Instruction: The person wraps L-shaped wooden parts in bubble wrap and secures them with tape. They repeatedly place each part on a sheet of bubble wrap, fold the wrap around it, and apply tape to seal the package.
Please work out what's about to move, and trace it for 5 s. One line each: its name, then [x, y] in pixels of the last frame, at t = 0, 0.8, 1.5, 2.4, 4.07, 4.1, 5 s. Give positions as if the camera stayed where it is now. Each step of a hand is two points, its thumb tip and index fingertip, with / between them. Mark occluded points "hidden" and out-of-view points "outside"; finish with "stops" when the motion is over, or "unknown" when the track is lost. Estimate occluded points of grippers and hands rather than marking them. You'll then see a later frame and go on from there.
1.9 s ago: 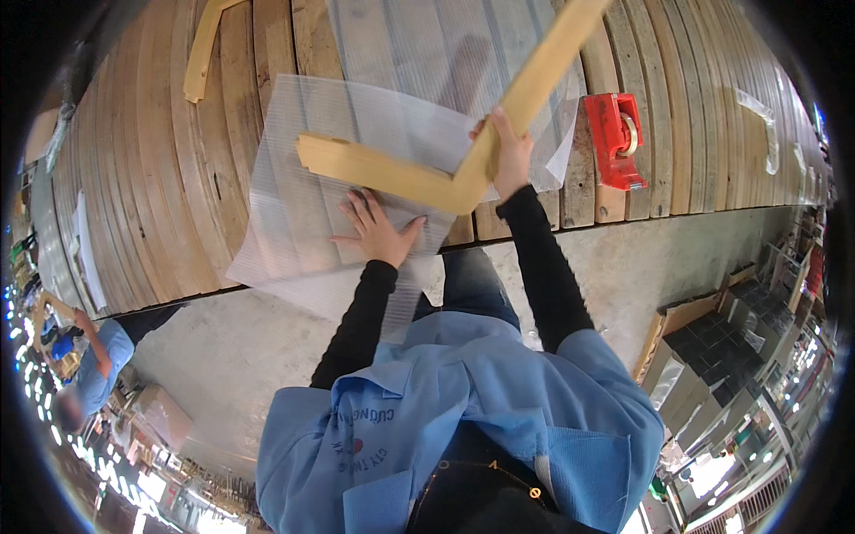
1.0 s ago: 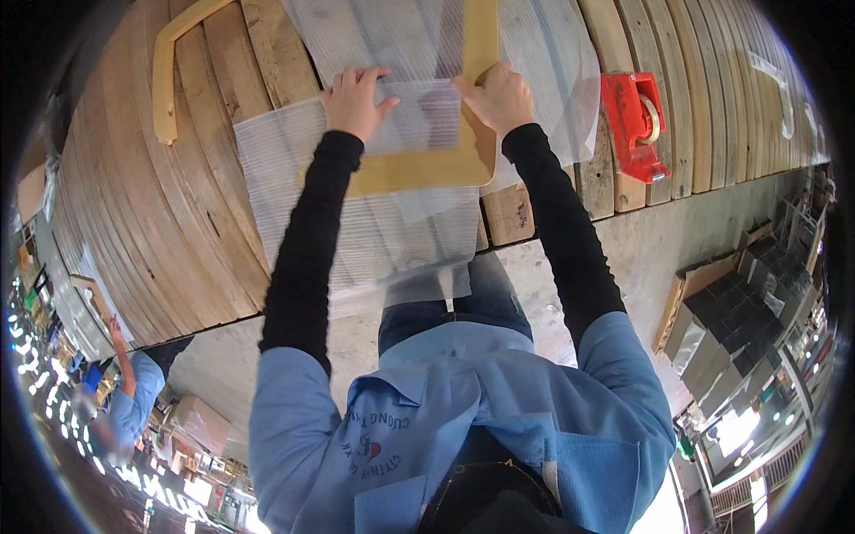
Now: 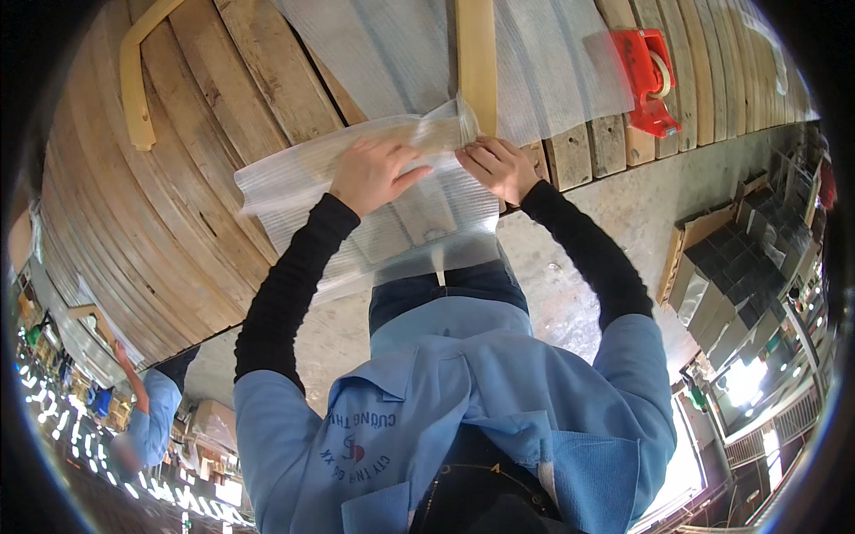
L-shaped wooden part: [478, 93] [448, 87] [448, 70] [433, 120] [469, 125] [466, 121] [435, 134]
translucent bubble wrap sheet: [374, 207] [392, 216] [360, 215] [379, 222] [387, 241] [388, 246] [356, 260]
translucent bubble wrap sheet: [501, 53] [490, 54] [477, 67] [481, 65] [484, 91] [479, 87] [442, 93]
left hand: [419, 170]/[420, 148] [420, 167]/[422, 119] [418, 189]/[420, 143] [409, 189]/[385, 141] [461, 231]/[452, 187] [463, 236]/[454, 191] [433, 249]/[424, 207]
right hand: [476, 166]/[461, 152] [476, 120]/[496, 89] [376, 115]/[347, 120] [381, 105]/[371, 102] [502, 121]/[505, 83] [502, 121]/[505, 82] [468, 112]/[459, 98]

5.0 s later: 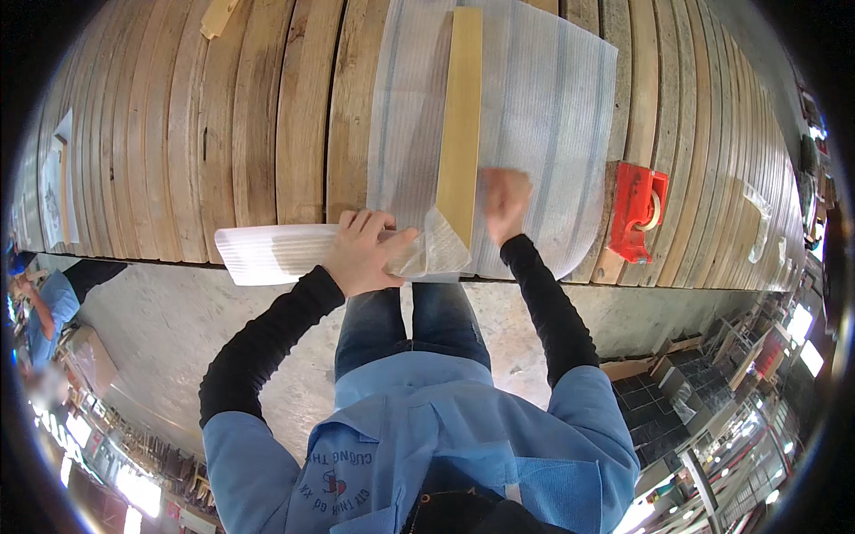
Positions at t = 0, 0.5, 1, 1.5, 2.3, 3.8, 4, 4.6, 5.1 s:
L-shaped wooden part: [457, 180] [450, 175] [451, 189] [445, 151] [442, 129] [459, 168] [467, 143] [446, 131] hidden
L-shaped wooden part with black bracket: [220, 16] [220, 16] [220, 16] [220, 16] [220, 16] outside outside [423, 163] [438, 169]
translucent bubble wrap sheet: [327, 251] [312, 247] [304, 247] [326, 225] [326, 227] [319, 250] [318, 248] [318, 235] [330, 247]
left hand: [399, 279]/[415, 235] [383, 276]/[401, 232] [374, 276]/[397, 242] [390, 237]/[408, 196] [387, 228]/[372, 164] [432, 271]/[443, 243] [439, 265]/[451, 234] [445, 243]/[444, 212] [461, 238]/[447, 223]
right hand: [489, 178]/[487, 164] [475, 110]/[458, 115] [422, 116]/[420, 85] [479, 150]/[495, 124] [443, 186]/[441, 181] outside outside [549, 153]/[542, 128] [438, 127]/[438, 110]

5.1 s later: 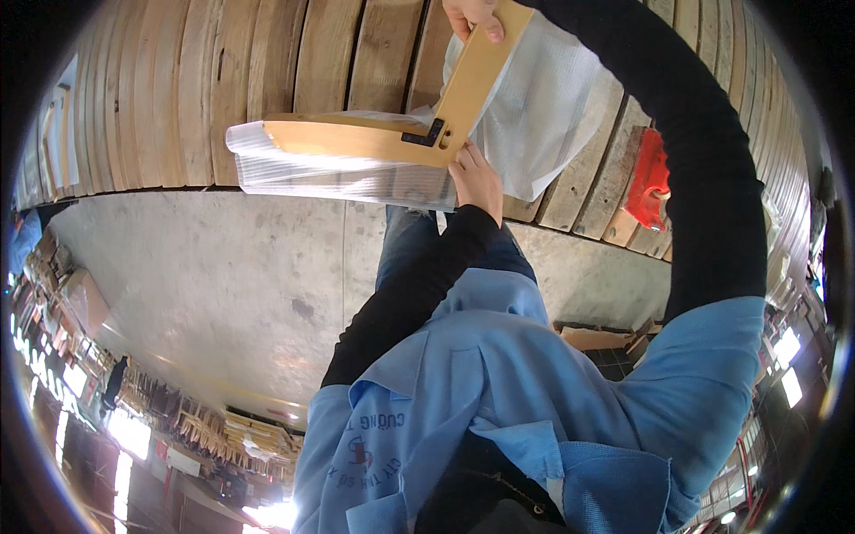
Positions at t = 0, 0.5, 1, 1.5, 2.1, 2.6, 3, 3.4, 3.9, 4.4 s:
L-shaped wooden part: hidden hidden hidden hidden hidden hidden [468, 6] [463, 41] [442, 52] hidden
L-shaped wooden part with black bracket: [465, 96] [462, 83] [464, 99] [464, 99] [479, 86] [476, 76] [480, 33] [478, 62] [466, 66] hidden
translucent bubble wrap sheet: [341, 171] [345, 173] [345, 174] [347, 180] [358, 112] [297, 130] [263, 184] [304, 177] [427, 226] [566, 168]
left hand: [478, 172]/[465, 156] [479, 191]/[473, 188] [384, 218]/[371, 207] [288, 204]/[295, 202] [249, 129]/[240, 123] [334, 144]/[337, 129] [369, 75]/[377, 68] [366, 151]/[378, 143] [425, 208]/[437, 194] [443, 227]/[456, 206]
right hand: [468, 57]/[469, 42] [407, 159]/[379, 113] [425, 213]/[416, 191] [466, 204]/[464, 195] [398, 152]/[384, 111] [383, 146]/[392, 100] [377, 143]/[396, 99] [395, 163]/[407, 116] [397, 154]/[457, 117] [438, 174]/[477, 145]

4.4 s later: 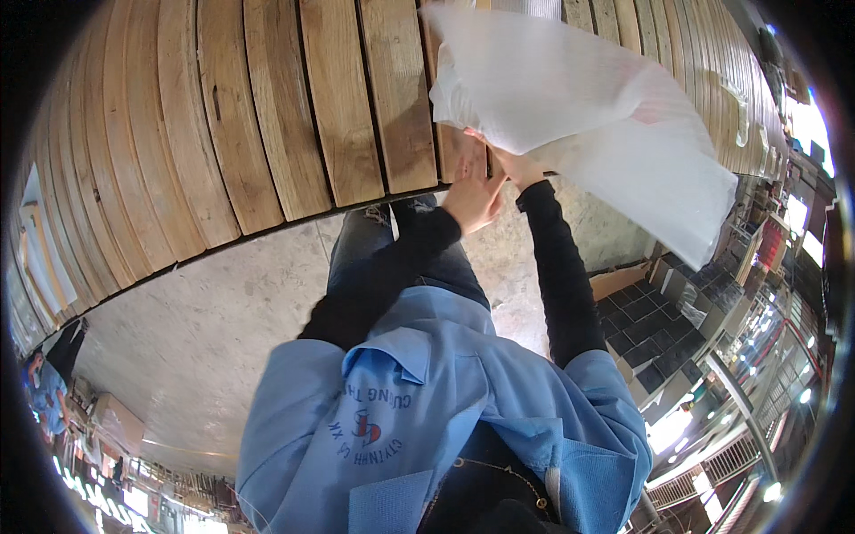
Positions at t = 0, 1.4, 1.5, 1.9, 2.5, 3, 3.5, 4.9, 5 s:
L-shaped wooden part: hidden outside outside [528, 5] [514, 17] [548, 27] [579, 42] hidden hidden
L-shaped wooden part with black bracket: hidden outside outside [567, 38] [609, 50] [650, 78] [631, 89] [552, 10] [542, 10]
translucent bubble wrap sheet: [581, 107] [478, 61] [458, 60] [388, 91] [470, 118] [516, 117] [515, 103] [395, 62] [375, 64]
translucent bubble wrap sheet: hidden [585, 5] [579, 5] [603, 43] [602, 37] [629, 81] [629, 114] [563, 9] [549, 5]
left hand: [493, 197]/[498, 174] [489, 107]/[462, 42] [492, 98]/[465, 40] [480, 73]/[445, 42] [464, 164]/[446, 44] [511, 151]/[496, 100] [540, 115]/[498, 44] [385, 78]/[347, 49] [380, 78]/[338, 52]
right hand: [474, 148]/[496, 113] [481, 109]/[502, 73] [477, 113]/[504, 71] [462, 115]/[490, 82] [659, 122]/[654, 120] [645, 149]/[642, 149] [512, 137]/[528, 126] [600, 105]/[592, 108] [604, 103]/[594, 106]

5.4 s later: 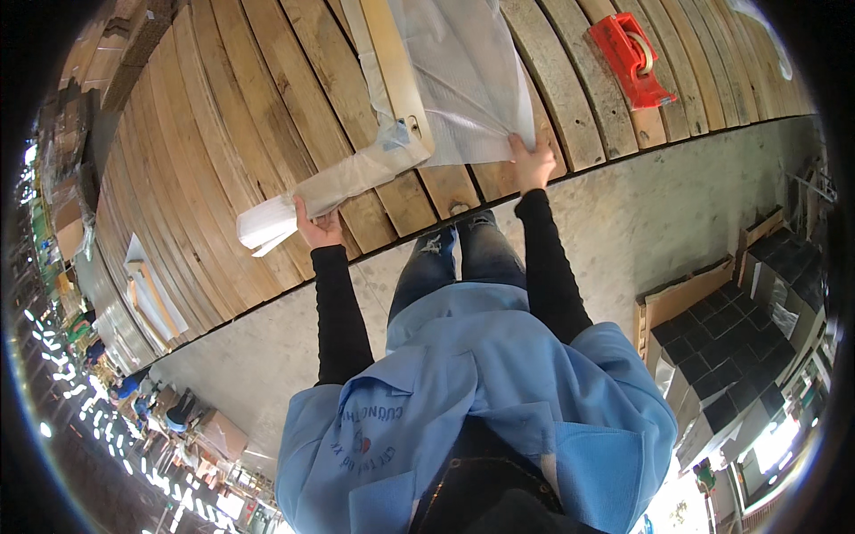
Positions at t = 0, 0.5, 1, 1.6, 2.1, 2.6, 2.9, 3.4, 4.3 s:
L-shaped wooden part with black bracket: [405, 96] [391, 94] [374, 95] [378, 67] [334, 73] [340, 88] [344, 85] [339, 52] [309, 55]
translucent bubble wrap sheet: [327, 190] [337, 186] [292, 216] [304, 209] [279, 181] [280, 187] [284, 197] [339, 179] [325, 169]
translucent bubble wrap sheet: [457, 73] [422, 67] [354, 77] [363, 54] [326, 49] [330, 68] [318, 45] [307, 32] [214, 65]
red tape dispenser: [629, 59] [629, 59] [629, 59] [629, 59] [629, 59] [629, 59] [629, 59] [629, 59] [581, 45]
left hand: [294, 199]/[302, 193] [337, 220]/[341, 230] [374, 77]/[360, 65] [354, 70]/[370, 86] [339, 103]/[360, 94] [328, 118]/[351, 104] [341, 102]/[351, 93] [345, 67]/[336, 61] [302, 68]/[258, 68]
right hand: [510, 138]/[528, 132] [427, 135]/[427, 117] [323, 177]/[322, 166] [374, 71]/[394, 64] [374, 52]/[358, 71] [366, 54]/[351, 63] [357, 75]/[346, 44] [353, 136]/[343, 107] [591, 69]/[582, 66]

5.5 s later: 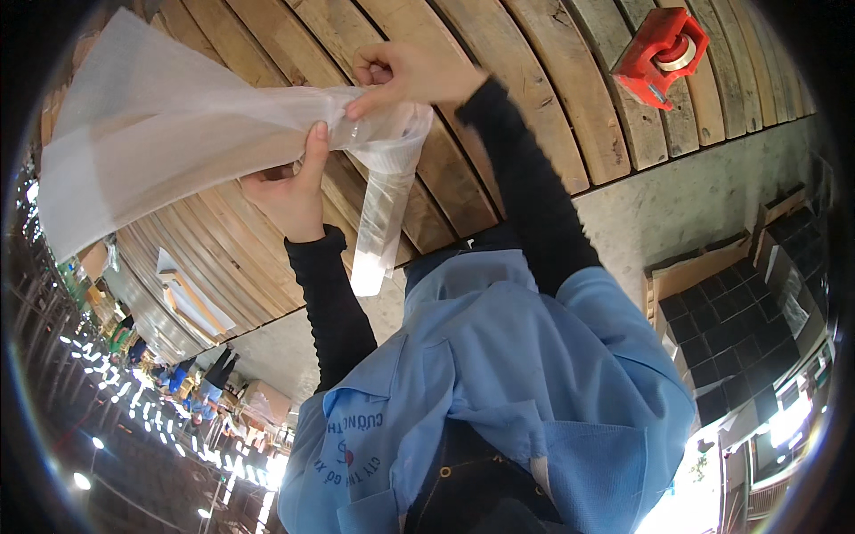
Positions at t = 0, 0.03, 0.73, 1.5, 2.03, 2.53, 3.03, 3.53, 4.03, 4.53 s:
L-shaped wooden part with black bracket: [314, 123] [313, 122] [302, 175] [287, 265] [260, 234] [239, 239] [290, 223] [309, 198] [345, 183] [330, 195]
translucent bubble wrap sheet: [381, 220] [380, 219] [357, 216] [306, 165] [303, 148] [291, 168] [333, 143] [346, 124] [398, 80] [376, 89]
translucent bubble wrap sheet: [187, 140] [187, 139] [207, 217] [268, 267] [247, 237] [232, 243] [283, 227] [273, 222] [327, 195] [318, 205]
left hand: [325, 125]/[265, 114] [325, 125]/[264, 112] [287, 177]/[262, 148] [196, 320]/[165, 270] [170, 261]/[158, 267] [179, 249]/[171, 260] [258, 252]/[271, 219] [346, 232]/[310, 188] [332, 235]/[288, 211] [334, 235]/[289, 216]
right hand: [349, 117]/[379, 91] [351, 116]/[376, 86] [398, 106]/[356, 39] [344, 180]/[327, 170] [337, 157]/[317, 155] [302, 246]/[274, 198] [321, 234]/[267, 222] [384, 195]/[349, 168] [687, 85]/[683, 85] [655, 111]/[651, 107]

